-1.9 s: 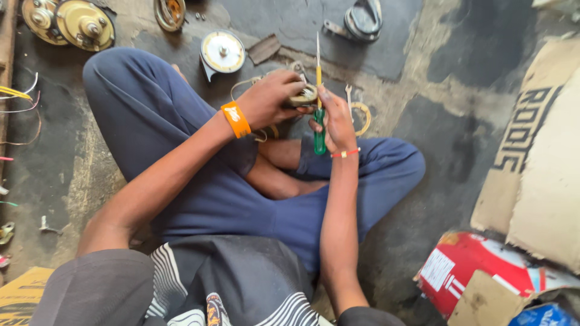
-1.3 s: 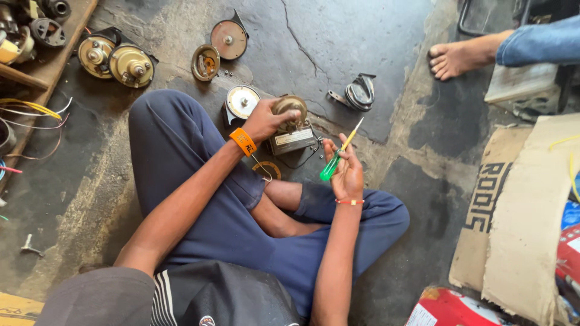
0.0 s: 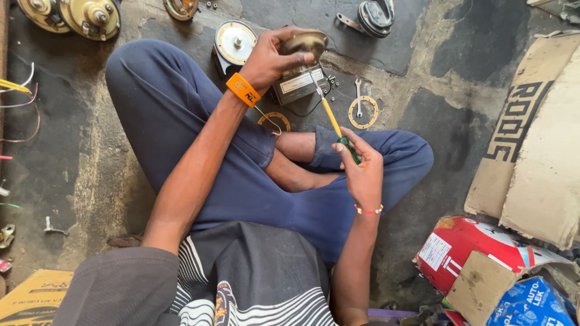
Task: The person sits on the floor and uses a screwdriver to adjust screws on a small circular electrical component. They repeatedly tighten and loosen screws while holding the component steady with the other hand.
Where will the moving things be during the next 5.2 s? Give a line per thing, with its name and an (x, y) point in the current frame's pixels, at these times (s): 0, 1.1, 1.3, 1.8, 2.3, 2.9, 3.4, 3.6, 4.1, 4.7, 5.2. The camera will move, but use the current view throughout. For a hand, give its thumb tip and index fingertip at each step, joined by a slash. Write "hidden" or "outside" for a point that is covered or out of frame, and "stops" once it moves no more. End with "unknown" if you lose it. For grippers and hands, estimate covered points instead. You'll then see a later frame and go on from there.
round brass-coloured metal horn housing: (304, 45) (311, 45) (305, 49) (309, 56) (308, 62) (305, 64) stops
screwdriver with green handle and yellow shaft: (334, 121) (349, 130) (348, 131) (342, 130) (338, 131) (337, 132) (337, 132) (337, 133) (340, 135) (338, 124) (338, 125)
left hand: (311, 60)/(314, 42) (319, 59)/(318, 36) (312, 49)/(311, 43) (318, 60)/(312, 54) (320, 70)/(307, 59) (316, 72)/(304, 51) (317, 77)/(306, 57) (317, 79)/(309, 56) (314, 84)/(307, 68) (311, 77)/(303, 59) (312, 80)/(304, 68)
right hand: (339, 147)/(342, 128) (356, 155)/(353, 140) (359, 153)/(351, 137) (351, 150)/(344, 135) (347, 151)/(339, 137) (348, 150)/(338, 137) (350, 151)/(339, 138) (350, 153)/(340, 141) (352, 150)/(336, 137) (347, 150)/(349, 131) (353, 151)/(354, 135)

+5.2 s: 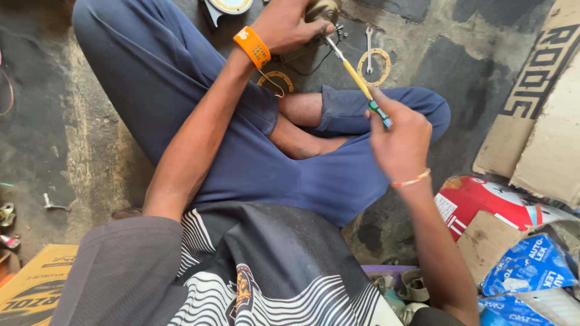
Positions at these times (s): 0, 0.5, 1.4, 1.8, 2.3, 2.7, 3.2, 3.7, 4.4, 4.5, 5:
screwdriver with green handle and yellow shaft: (359, 82) (352, 97) (348, 90) (349, 89) (350, 89) (352, 91) (356, 77) (357, 77) (356, 84) stops
left hand: (328, 28)/(319, 12) (326, 25)/outside (324, 16)/(309, 5) (325, 17)/(309, 14) (327, 18)/(309, 15) (328, 23)/(315, 14) (330, 22)/(320, 10) (332, 25)/(322, 8) stops
right hand: (375, 112)/(377, 94) (365, 114)/(349, 102) (356, 114)/(352, 95) (357, 113)/(351, 94) (362, 113)/(354, 95) (363, 113)/(354, 98) (375, 106)/(375, 84) (374, 104)/(378, 85) (363, 107)/(367, 95) (366, 106)/(367, 96) (363, 106)/(358, 99)

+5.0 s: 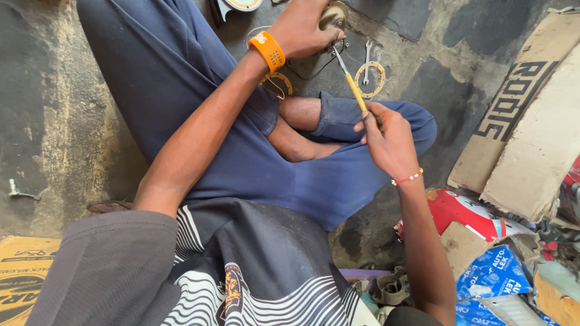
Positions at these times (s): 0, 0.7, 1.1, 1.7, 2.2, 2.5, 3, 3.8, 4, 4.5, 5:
screwdriver with green handle and yellow shaft: (358, 94) (359, 87) (357, 103) (371, 106) (360, 98) (359, 97) (370, 96) (370, 85) (366, 91) (356, 108) (351, 107)
left hand: (342, 35)/(333, 14) (343, 36)/(334, 11) (341, 36)/(333, 12) (338, 24)/(325, 21) (337, 26)/(326, 21) (338, 28)/(328, 23) (341, 30)/(333, 19) (342, 31)/(333, 10) (343, 33)/(338, 6) (345, 36)/(343, 5) (347, 40)/(346, 9)
right hand: (364, 114)/(358, 107) (369, 107)/(372, 96) (358, 105)/(348, 103) (362, 138)/(365, 116) (366, 121)/(370, 106) (365, 118)/(368, 104) (385, 110)/(370, 100) (384, 111)/(386, 90) (380, 115)/(373, 101) (350, 122)/(346, 115) (344, 111)/(346, 110)

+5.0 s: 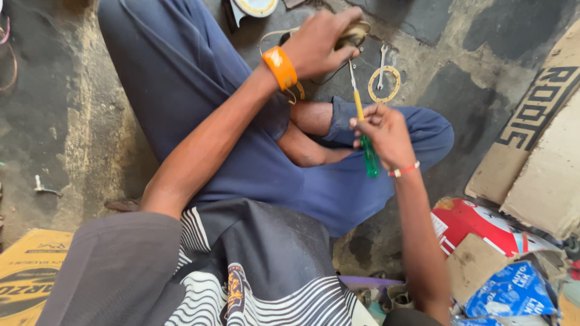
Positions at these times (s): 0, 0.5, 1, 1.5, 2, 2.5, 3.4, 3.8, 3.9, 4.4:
round brass-coloured metal horn housing: (352, 34) (377, 81) (381, 82) (376, 80) (353, 72) (334, 58) (320, 53) stops
screwdriver with green handle and yellow shaft: (362, 118) (393, 71) (401, 78) (396, 78) (366, 91) (380, 85) (357, 105) stops
left hand: (358, 52)/(357, 21) (378, 110)/(404, 77) (389, 95)/(388, 82) (385, 93)/(387, 80) (354, 86)/(366, 61) (335, 49)/(341, 49) (328, 47)/(330, 46) (328, 51)/(328, 50) stops
right hand: (354, 122)/(356, 120) (407, 86)/(375, 73) (406, 96)/(383, 61) (398, 97)/(379, 67) (378, 79)/(356, 68) (381, 91)/(380, 68) (356, 134)/(362, 110) (360, 134)/(369, 112) stops

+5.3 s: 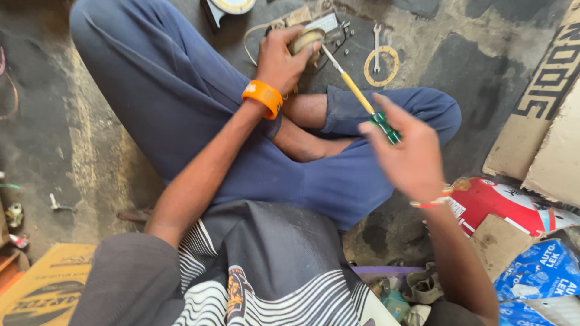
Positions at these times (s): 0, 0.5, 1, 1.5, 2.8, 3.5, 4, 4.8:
round brass-coloured metal horn housing: (307, 43) (308, 45) (308, 46) (309, 46) (323, 35) (325, 36) (329, 36) (334, 37)
screwdriver with green handle and yellow shaft: (361, 96) (361, 95) (359, 101) (363, 104) (379, 95) (379, 98) (381, 95) (389, 104)
left hand: (317, 46)/(311, 39) (317, 46)/(312, 36) (320, 46)/(312, 33) (321, 46)/(314, 34) (335, 34)/(327, 28) (337, 38)/(330, 27) (340, 37)/(335, 27) (343, 39)/(342, 32)
right hand: (376, 126)/(378, 100) (380, 128)/(377, 104) (372, 126)/(368, 111) (390, 122)/(378, 108) (397, 120)/(395, 104) (396, 122)/(397, 102) (393, 128)/(398, 109) (420, 126)/(402, 114)

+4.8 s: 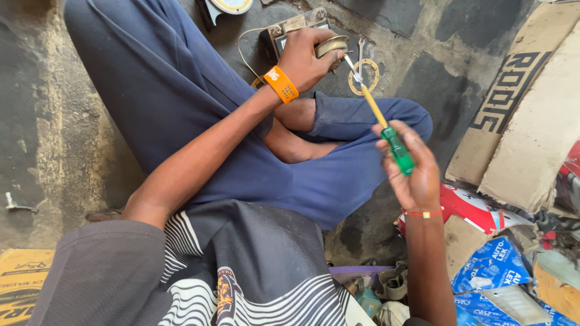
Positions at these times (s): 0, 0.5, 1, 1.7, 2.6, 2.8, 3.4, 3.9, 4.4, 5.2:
screwdriver with green handle and yellow shaft: (379, 114) (380, 116) (373, 118) (369, 124) (369, 122) (370, 122) (376, 118) (377, 117) (371, 114) (381, 113)
right hand: (406, 136)/(390, 124) (408, 139)/(396, 125) (393, 145)/(391, 128) (387, 145)/(374, 133) (384, 143)/(377, 134) (380, 145)/(378, 137) (382, 144)/(394, 130) (388, 146)/(396, 129) (387, 145)/(389, 133) (388, 146)/(398, 133)

